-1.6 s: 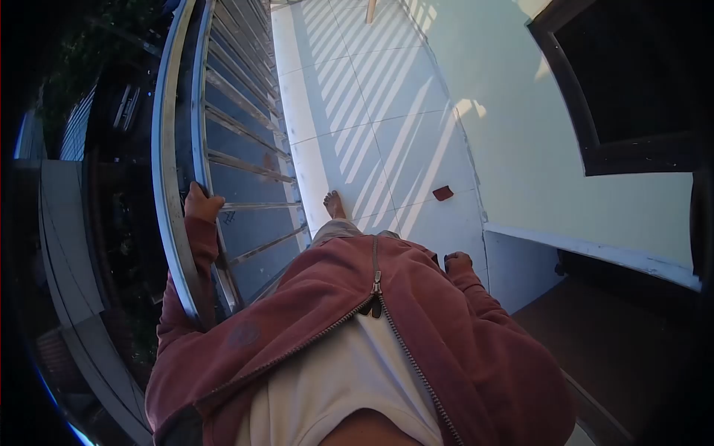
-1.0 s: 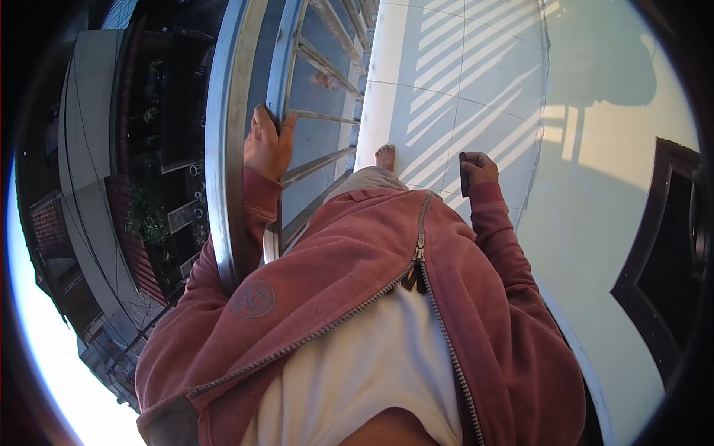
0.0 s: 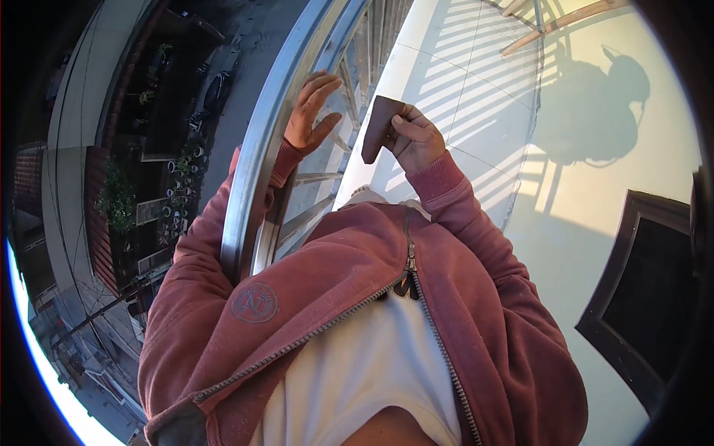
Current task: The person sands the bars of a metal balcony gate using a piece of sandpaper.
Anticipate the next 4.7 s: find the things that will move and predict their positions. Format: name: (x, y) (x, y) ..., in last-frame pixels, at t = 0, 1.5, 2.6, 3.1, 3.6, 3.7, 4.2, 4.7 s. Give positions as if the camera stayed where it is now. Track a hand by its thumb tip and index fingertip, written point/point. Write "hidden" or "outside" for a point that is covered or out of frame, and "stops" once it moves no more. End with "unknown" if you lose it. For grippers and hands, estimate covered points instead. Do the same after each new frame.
folded dark brown sandpaper: (379, 126) (312, 131) (304, 132) (308, 110) (318, 82) (321, 99) (326, 94) (321, 106)
left hand: (339, 120)/(337, 82) (310, 147)/(301, 124) (302, 165)/(297, 135) (307, 176)/(292, 137) (304, 182)/(297, 144) (305, 180)/(299, 142) (303, 181)/(296, 145) (306, 164)/(297, 140)
right hand: (395, 119)/(388, 111) (296, 141)/(326, 108) (289, 143)/(319, 111) (292, 128)/(321, 95) (303, 113)/(306, 82) (305, 117)/(306, 86) (306, 119)/(325, 86) (294, 131)/(330, 104)

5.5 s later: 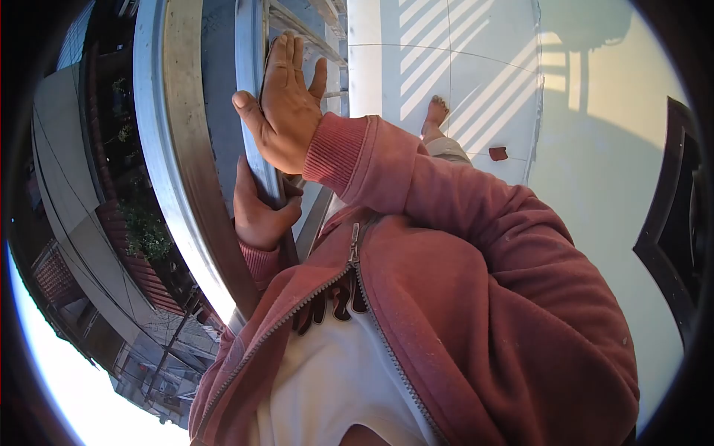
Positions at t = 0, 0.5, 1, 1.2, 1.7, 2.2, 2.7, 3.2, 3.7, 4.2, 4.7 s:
folded dark brown sandpaper: (268, 65) (270, 81) (270, 95) (271, 110) (267, 91) (270, 72) hidden hidden hidden (269, 69) (269, 92)
left hand: (301, 185)/(272, 146) (298, 180)/(272, 145) (284, 177)/(263, 145) (285, 170)/(271, 141) (289, 174)/(270, 141) (291, 183)/(272, 152) (288, 179)/(271, 152) (285, 178)/(276, 156) (275, 172)/(278, 153) (275, 167)/(274, 145) (281, 176)/(274, 142)
right hand: (242, 141)/(284, 75) (243, 145)/(284, 75) (236, 139)/(283, 70) (245, 143)/(287, 80) (238, 131)/(284, 66) (239, 130)/(286, 68) (242, 130)/(282, 63) (238, 124)/(284, 58) (237, 106)/(284, 49) (233, 80)/(283, 24) (234, 124)/(279, 78)

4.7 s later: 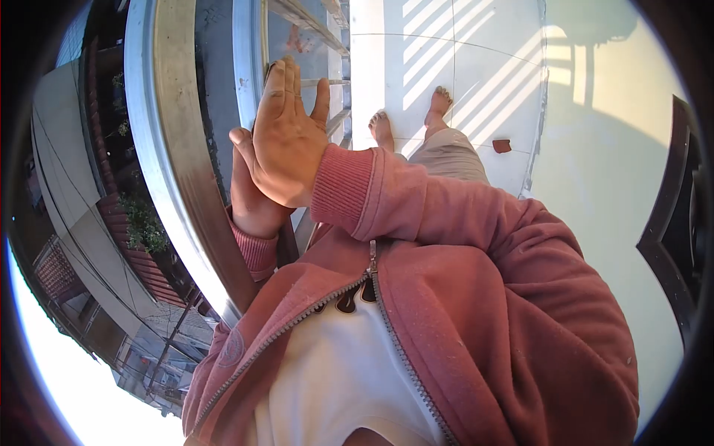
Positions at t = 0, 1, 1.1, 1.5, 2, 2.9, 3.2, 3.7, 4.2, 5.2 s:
folded dark brown sandpaper: (269, 74) (431, 106) (425, 103) (337, 87) (255, 102) (276, 86) (280, 116) (290, 82) (278, 83) (273, 80)
left hand: (281, 160)/(273, 126) (272, 88)/(241, 78) (273, 73)/(240, 73) (282, 147)/(247, 101) (287, 176)/(272, 151) (287, 161)/(266, 125) (288, 163)/(260, 129) (295, 149)/(270, 120) (278, 136)/(274, 108) (286, 145)/(270, 121)
right hand: (231, 106)/(279, 60) (435, 106)/(424, 97) (431, 102)/(418, 94) (337, 111)/(330, 65) (274, 130)/(241, 103) (278, 119)/(280, 70) (276, 119)/(278, 76) (263, 114)/(282, 70) (259, 122)/(281, 76) (254, 119)/(274, 74)

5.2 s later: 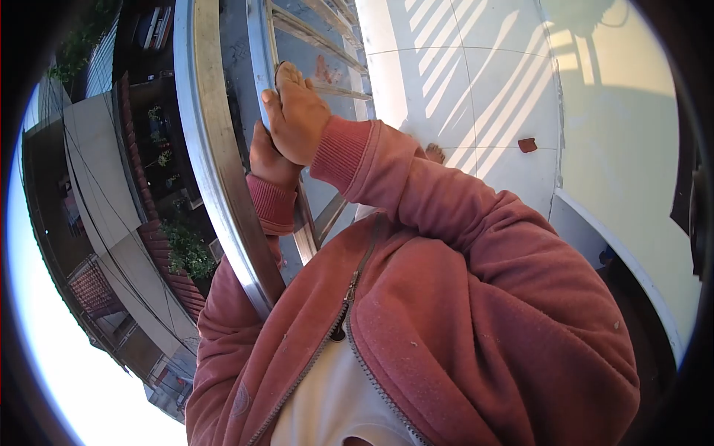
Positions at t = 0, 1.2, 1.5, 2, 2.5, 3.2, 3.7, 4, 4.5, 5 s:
folded dark brown sandpaper: (280, 75) (279, 67) (276, 84) (281, 74) (330, 78) (283, 75) (276, 72) (282, 75) (283, 73) (293, 76)
left hand: (296, 126)/(283, 111) (285, 119)/(286, 97) (287, 123)/(284, 113) (300, 129)/(283, 113) (302, 149)/(285, 122) stops
right hand: (266, 103)/(282, 72) (264, 97)/(282, 67) (269, 101)/(282, 75) (274, 95)/(284, 73) (336, 77)/(331, 80) (292, 83)/(286, 74) (291, 79)/(289, 81) (290, 79)/(291, 81) (285, 78)/(286, 76) (295, 80)/(294, 80)

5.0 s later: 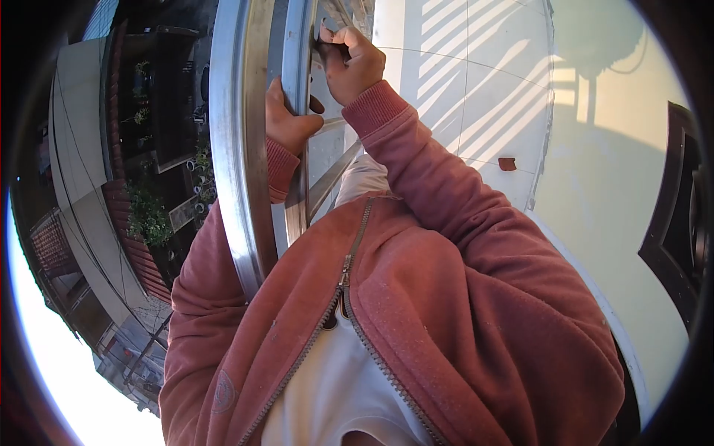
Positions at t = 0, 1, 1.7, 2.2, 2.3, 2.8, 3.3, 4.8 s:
folded dark brown sandpaper: (328, 42) (319, 32) (316, 32) (328, 44) (325, 58) (321, 57) (346, 69) (391, 77)
left hand: (318, 122)/(306, 88) (316, 117)/(305, 83) (316, 117)/(302, 83) (313, 123)/(301, 88) (313, 119)/(301, 85) (314, 117)/(304, 87) (313, 117)/(303, 86) (279, 46)/(272, 30)
right hand: (328, 47)/(328, 47) (330, 44)/(330, 44) (332, 44)/(326, 40) (326, 50)/(328, 46) (327, 53)/(330, 49) (314, 56)/(324, 51) (341, 63)/(348, 58) (385, 83)/(394, 60)

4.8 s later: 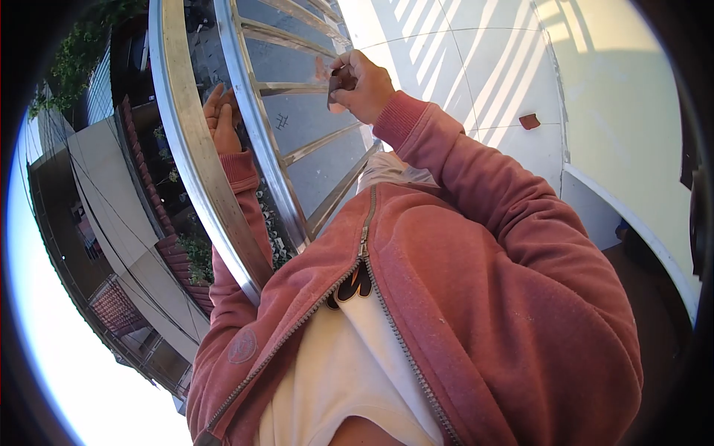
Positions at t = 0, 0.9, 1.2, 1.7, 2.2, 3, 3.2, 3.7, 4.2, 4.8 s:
folded dark brown sandpaper: (339, 85) (257, 79) (256, 80) (257, 80) (248, 79) (267, 79) (265, 78) (247, 72) (244, 69) (265, 95)
left hand: (233, 101)/(225, 88) (268, 125)/(222, 97) (270, 126)/(223, 97) (268, 126)/(222, 97) (270, 126)/(223, 98) (265, 126)/(222, 97) stops
right hand: (336, 93)/(336, 68) (270, 85)/(263, 63) (262, 87)/(255, 69) (267, 88)/(258, 73) (259, 83)/(250, 68) (268, 84)/(263, 69) (259, 83)/(256, 66) (251, 70)/(248, 57) (251, 71)/(247, 57) (265, 96)/(259, 81)

